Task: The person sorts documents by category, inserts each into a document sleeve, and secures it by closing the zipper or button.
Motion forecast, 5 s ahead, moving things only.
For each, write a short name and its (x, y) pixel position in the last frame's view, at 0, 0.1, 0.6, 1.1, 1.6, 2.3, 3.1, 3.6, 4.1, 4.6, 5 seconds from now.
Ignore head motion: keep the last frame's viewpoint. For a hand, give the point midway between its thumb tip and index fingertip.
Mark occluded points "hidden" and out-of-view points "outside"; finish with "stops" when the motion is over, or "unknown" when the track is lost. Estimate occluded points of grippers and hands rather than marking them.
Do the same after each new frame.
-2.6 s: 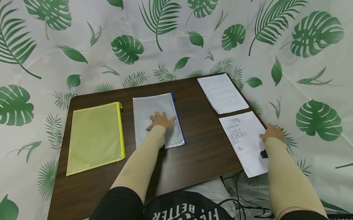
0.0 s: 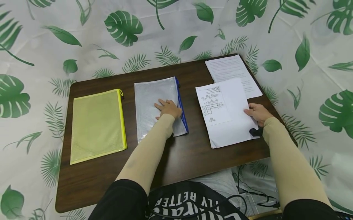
white sheet with diagram: (227, 113) (221, 111) (205, 109) (197, 101) (191, 102) (186, 103) (181, 105) (181, 106) (179, 107) (179, 107) (176, 107)
right hand: (245, 109) (240, 106) (223, 103) (217, 96) (212, 96) (205, 99) (201, 101) (202, 104) (201, 106) (199, 107) (197, 107)

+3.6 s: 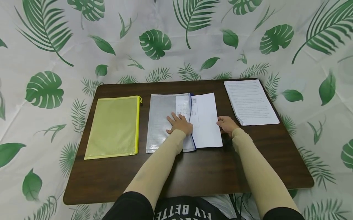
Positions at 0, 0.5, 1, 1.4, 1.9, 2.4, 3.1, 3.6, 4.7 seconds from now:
white sheet with diagram: (197, 120) (196, 121) (195, 121) (193, 121) (192, 120) (189, 120) (184, 120) (181, 121) (179, 121)
right hand: (218, 121) (216, 122) (215, 123) (212, 123) (211, 123) (209, 123) (204, 123) (201, 124) (199, 123)

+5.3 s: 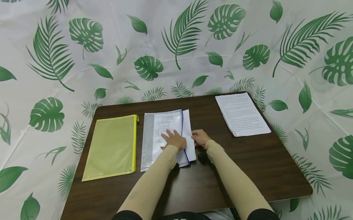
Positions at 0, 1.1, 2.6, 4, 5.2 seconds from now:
white sheet with diagram: (173, 135) (169, 136) (169, 136) (167, 140) (169, 132)
right hand: (192, 136) (189, 137) (189, 135) (187, 139) (189, 122)

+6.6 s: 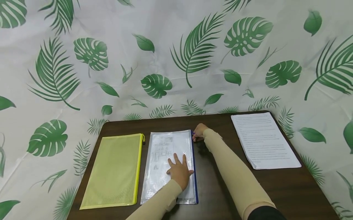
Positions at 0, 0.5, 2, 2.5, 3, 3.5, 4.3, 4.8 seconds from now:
clear sleeve with blue zipper: (170, 166) (171, 167) (169, 172) (169, 173) (169, 174) stops
left hand: (191, 163) (186, 136) (190, 137) (193, 139) stops
right hand: (194, 136) (194, 136) (194, 151) (195, 154) (196, 159) (196, 163) (196, 171) (196, 176)

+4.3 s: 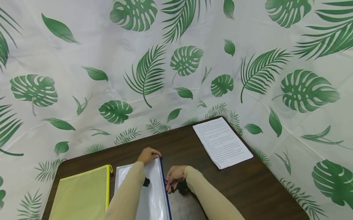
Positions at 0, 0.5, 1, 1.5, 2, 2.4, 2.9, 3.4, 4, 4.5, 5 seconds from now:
right hand: (169, 184) (169, 189) (170, 192) (170, 195) (171, 200) (173, 205) (174, 211) (177, 219) outside outside unknown

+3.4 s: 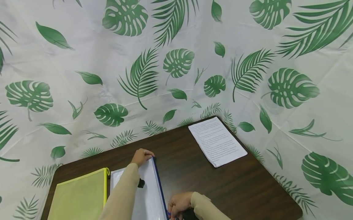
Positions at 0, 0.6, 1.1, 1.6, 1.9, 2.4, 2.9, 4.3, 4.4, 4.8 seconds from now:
yellow zipper sleeve: (78, 204) (78, 204) (78, 204) (78, 204) (78, 204) (78, 204) (78, 204) (74, 214) stops
left hand: (155, 156) (154, 156) (154, 157) (155, 158) (155, 158) (147, 154) (103, 182) (101, 190) stops
right hand: (174, 218) outside outside unknown

